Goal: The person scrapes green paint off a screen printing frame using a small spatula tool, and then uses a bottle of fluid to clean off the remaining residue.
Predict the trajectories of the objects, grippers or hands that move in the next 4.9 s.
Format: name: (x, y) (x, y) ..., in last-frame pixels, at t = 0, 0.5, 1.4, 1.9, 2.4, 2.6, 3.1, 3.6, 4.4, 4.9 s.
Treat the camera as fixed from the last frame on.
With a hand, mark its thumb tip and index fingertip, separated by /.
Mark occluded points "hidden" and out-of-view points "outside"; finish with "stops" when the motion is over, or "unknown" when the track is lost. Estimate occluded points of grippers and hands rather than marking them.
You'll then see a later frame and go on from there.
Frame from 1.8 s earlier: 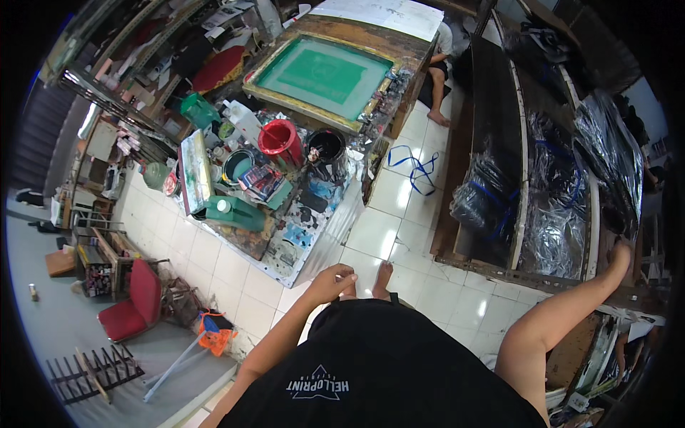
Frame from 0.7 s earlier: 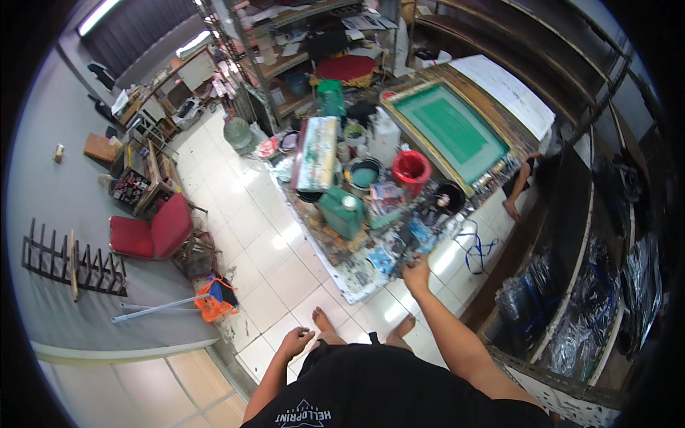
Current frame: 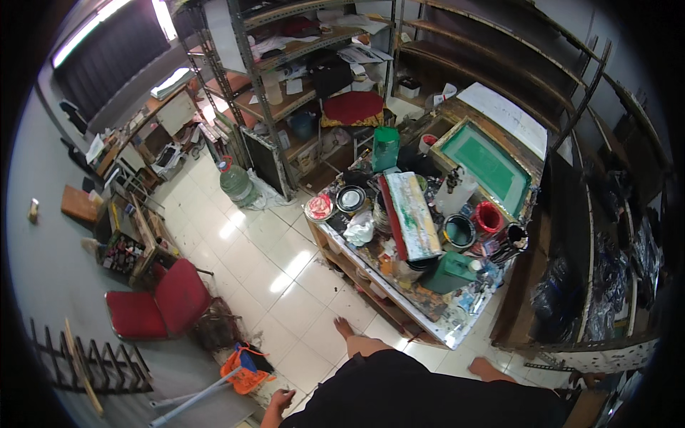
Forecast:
left hand: (287, 385)/(279, 387) (233, 281)/(228, 281) (244, 178)/(242, 179) (284, 148)/(282, 149) (343, 139)/(340, 140) (367, 138)/(363, 137) (378, 134)/(376, 131) (382, 128)/(381, 126) (416, 128)/(420, 122) (419, 127)/(425, 121)
right hand: (457, 372)/(463, 370) (353, 347)/(359, 351) (283, 216)/(284, 223) (323, 163)/(330, 169) (341, 166)/(345, 175) (348, 169)/(349, 178) (352, 191)/(345, 196) (350, 182)/(346, 188) (350, 194)/(351, 195) (350, 190)/(348, 190)

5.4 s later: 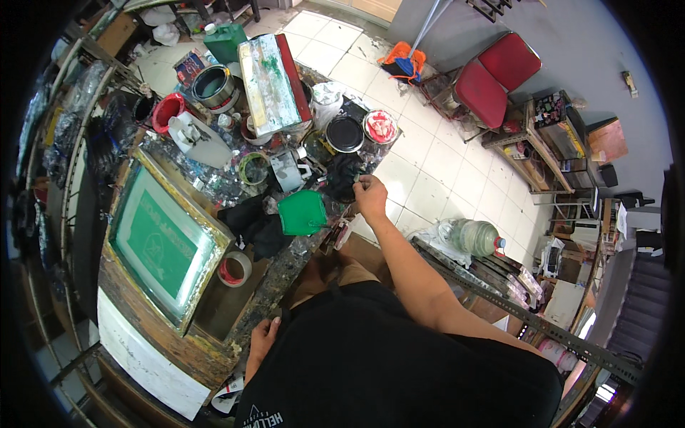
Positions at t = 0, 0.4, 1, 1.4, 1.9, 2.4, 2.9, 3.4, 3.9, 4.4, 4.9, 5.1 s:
small paint-stained spatula: (363, 182) (364, 178) (366, 178) (366, 180) (356, 182) (357, 185) (359, 189) (368, 190) (402, 186) (321, 194) stops
left hand: (276, 319)/(270, 334) (278, 317)/(272, 332) (301, 300)/(295, 310) (338, 281)/(330, 281) (353, 223)/(345, 197) (356, 218)/(344, 190) (353, 218)/(342, 190) (359, 218)/(342, 190) (365, 217)/(345, 189) (342, 279)/(336, 272) (306, 281)/(302, 276) (303, 279)/(299, 273)
right hand: (356, 183)/(360, 179) (360, 185)/(365, 184) (366, 183)/(368, 184) (364, 183)/(365, 185) (357, 186)/(357, 187) (362, 189)/(363, 188) (359, 191)/(362, 193) (372, 194)/(374, 196) (404, 190)/(400, 189) (324, 194)/(325, 192) stops

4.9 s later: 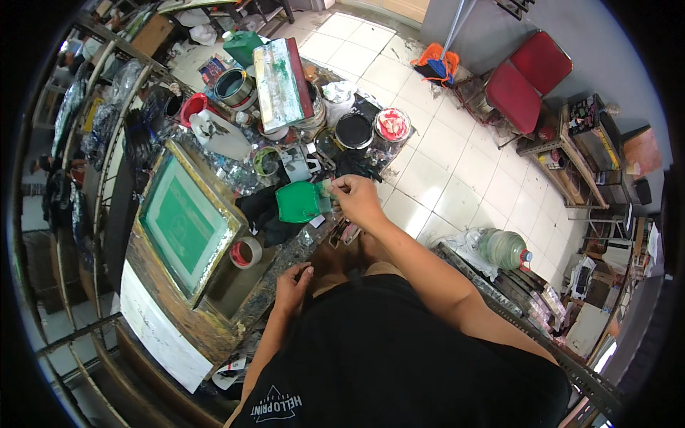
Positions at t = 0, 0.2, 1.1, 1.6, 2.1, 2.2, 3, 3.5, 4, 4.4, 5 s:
small paint-stained spatula: (329, 187) (328, 188) (319, 192) (327, 192) (333, 177) (331, 181) (319, 177) (319, 190) (352, 208) (336, 221) (335, 221)
left hand: (311, 270)/(309, 266) (308, 269)/(305, 263) (301, 285)/(298, 280) (308, 283)/(305, 279) (304, 283)/(303, 280) (305, 283)/(303, 281) (311, 276)/(308, 272) (310, 275)/(307, 270) (300, 270)/(299, 265) (288, 278)/(290, 272) (273, 286)/(278, 283)
right hand: (330, 189)/(331, 190) (331, 188)/(330, 190) (338, 196)/(327, 189) (351, 193)/(339, 190) (346, 180)/(345, 173) (338, 180)/(338, 175) (325, 178)/(323, 177) (342, 196)/(327, 190) (361, 210)/(360, 205) (340, 219)/(338, 221) (339, 215)/(336, 213)

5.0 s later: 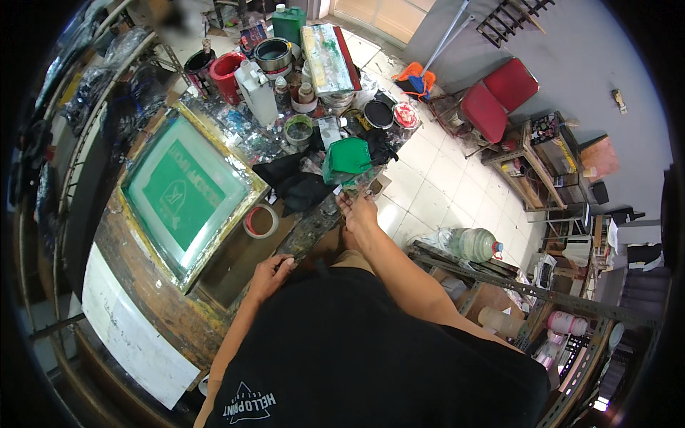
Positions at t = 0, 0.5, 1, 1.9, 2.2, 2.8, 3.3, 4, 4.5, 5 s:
small paint-stained spatula: (352, 196) (364, 188) (366, 178) (351, 176) (351, 179) (365, 184) (370, 184) (321, 137) (319, 168) (323, 164)
left hand: (289, 261)/(290, 260) (291, 258)/(293, 256) (288, 256)/(292, 256) (294, 254)/(297, 257) (294, 252)/(299, 255) (293, 249)/(297, 254) (296, 248)/(299, 251) (305, 245)/(308, 246) (304, 276)/(309, 273) (293, 273)/(302, 273)
right hand: (357, 189)/(353, 188) (370, 182)/(365, 184) (367, 179)/(370, 181) (356, 195)/(351, 188) (361, 198)/(356, 190) (370, 198)/(369, 189) (379, 195)/(380, 192) (337, 131)/(327, 128) (319, 161)/(317, 167) (325, 155)/(324, 158)

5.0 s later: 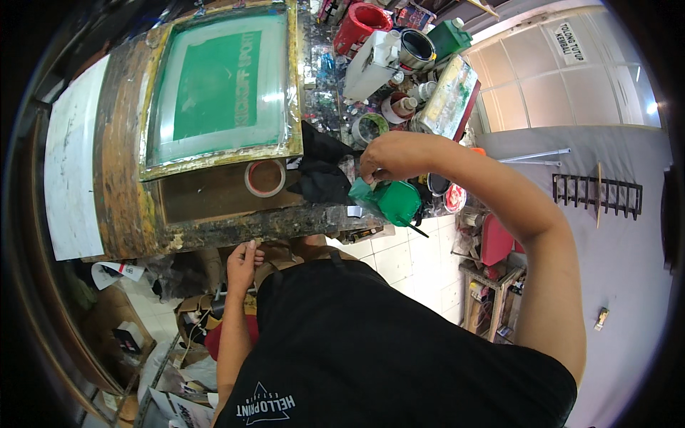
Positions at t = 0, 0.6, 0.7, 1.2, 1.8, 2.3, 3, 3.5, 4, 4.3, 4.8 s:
small paint-stained spatula: (369, 183) (401, 170) (412, 171) (421, 185) (402, 183) (401, 181) (432, 197) (455, 254) (441, 247) (422, 233) (404, 206)
left hand: (252, 242)/(259, 246) (250, 240)/(255, 245) (249, 240)/(255, 244) (249, 240)/(253, 245) (241, 265)/(242, 271) (239, 258)/(241, 264) (255, 234)/(251, 242) (269, 226)/(253, 235) (270, 220)/(258, 232) (269, 220)/(255, 231) (269, 230)/(251, 237)
right hand: (378, 177)/(374, 179) (405, 166)/(397, 163) (415, 168)/(409, 164) (433, 191)/(432, 183) (412, 186)/(412, 185) (409, 188)/(410, 183) (434, 206)/(438, 202) (450, 258)/(453, 258) (437, 251)/(438, 252) (421, 237)/(421, 236) (407, 209)/(407, 214)

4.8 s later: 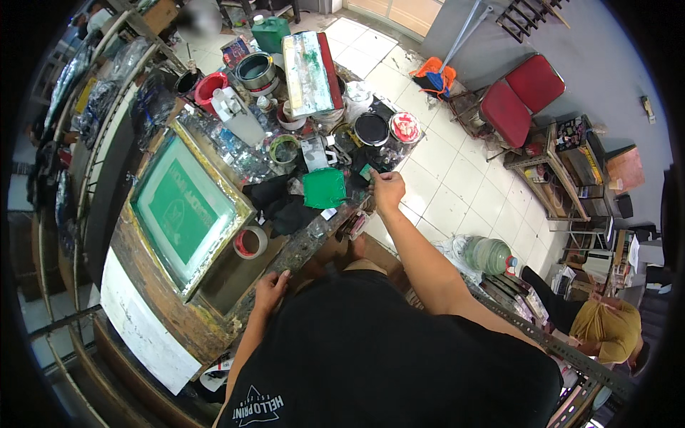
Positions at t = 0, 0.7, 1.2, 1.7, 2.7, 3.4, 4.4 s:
small paint-stained spatula: (369, 173) (352, 179) (371, 203) hidden hidden (368, 173) (325, 165)
green-coated stirring stick: (342, 196) (337, 194) (355, 198) (366, 198) (314, 193) (299, 188) (310, 181)
left hand: (287, 273)/(281, 287) (291, 256)/(287, 268) (291, 256)/(288, 268) (289, 254)/(287, 266) (308, 176)/(301, 158) (299, 170)/(292, 162) (295, 143)/(292, 138)
right hand: (374, 173)/(378, 177) (352, 192)/(355, 186) (371, 199)/(372, 197) (397, 196)/(399, 197) (311, 164)/(321, 157) (370, 182)/(377, 172) (338, 180)/(335, 171)

